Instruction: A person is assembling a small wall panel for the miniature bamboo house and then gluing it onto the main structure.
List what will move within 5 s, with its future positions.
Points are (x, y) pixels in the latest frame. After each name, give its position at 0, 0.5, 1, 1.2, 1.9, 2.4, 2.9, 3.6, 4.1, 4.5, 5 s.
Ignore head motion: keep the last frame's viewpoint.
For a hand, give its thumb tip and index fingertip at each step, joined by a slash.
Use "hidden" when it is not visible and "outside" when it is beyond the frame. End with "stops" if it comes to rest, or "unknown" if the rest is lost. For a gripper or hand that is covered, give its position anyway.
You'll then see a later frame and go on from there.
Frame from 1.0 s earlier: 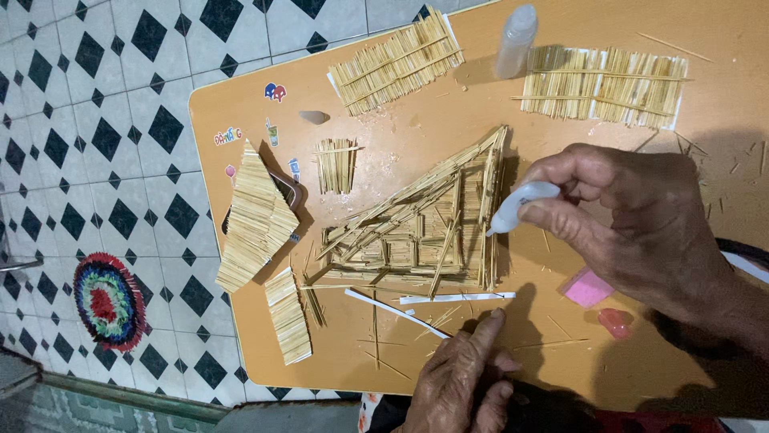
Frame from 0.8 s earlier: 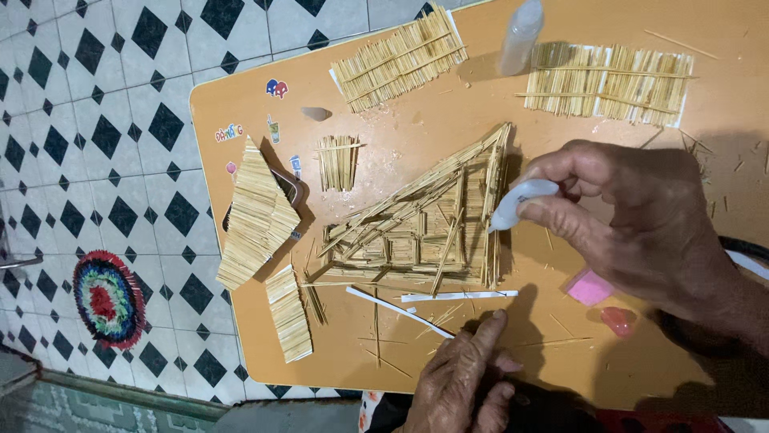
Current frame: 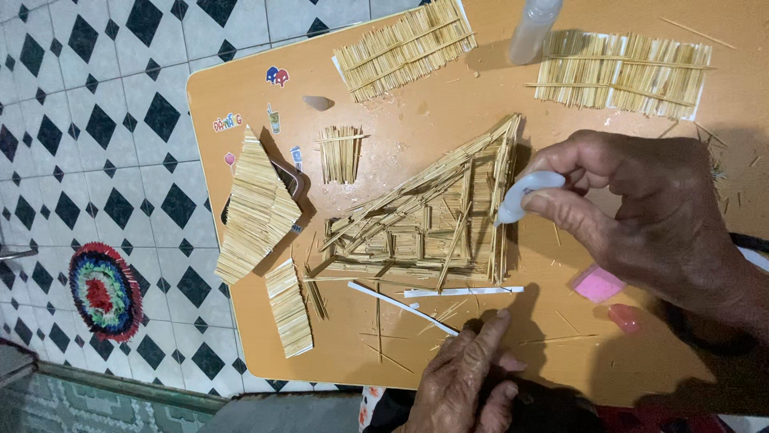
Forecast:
small white glue bottle with nozzle: (524, 194) (526, 195) (529, 197) (526, 197) (550, 191) (654, 292) (558, 293) (562, 277) (644, 259) (570, 297) (550, 289)
left hand: (504, 378)/(500, 315) (504, 383)/(503, 314) (510, 387)/(511, 312) (508, 378)/(507, 313) (511, 387)/(509, 316) (507, 382)/(473, 299) (509, 373)/(473, 292) (518, 379)/(496, 302) (532, 389)/(508, 311) (531, 385)/(492, 302) (527, 379)/(483, 296)
right hand: (521, 201)/(539, 177) (521, 199)/(537, 180) (521, 203)/(539, 177) (515, 208)/(541, 172) (554, 197)/(557, 186) (676, 295)/(643, 284) (557, 297)/(575, 277) (570, 283)/(581, 263) (672, 270)/(660, 246) (571, 305)/(583, 282) (547, 292)/(568, 278)

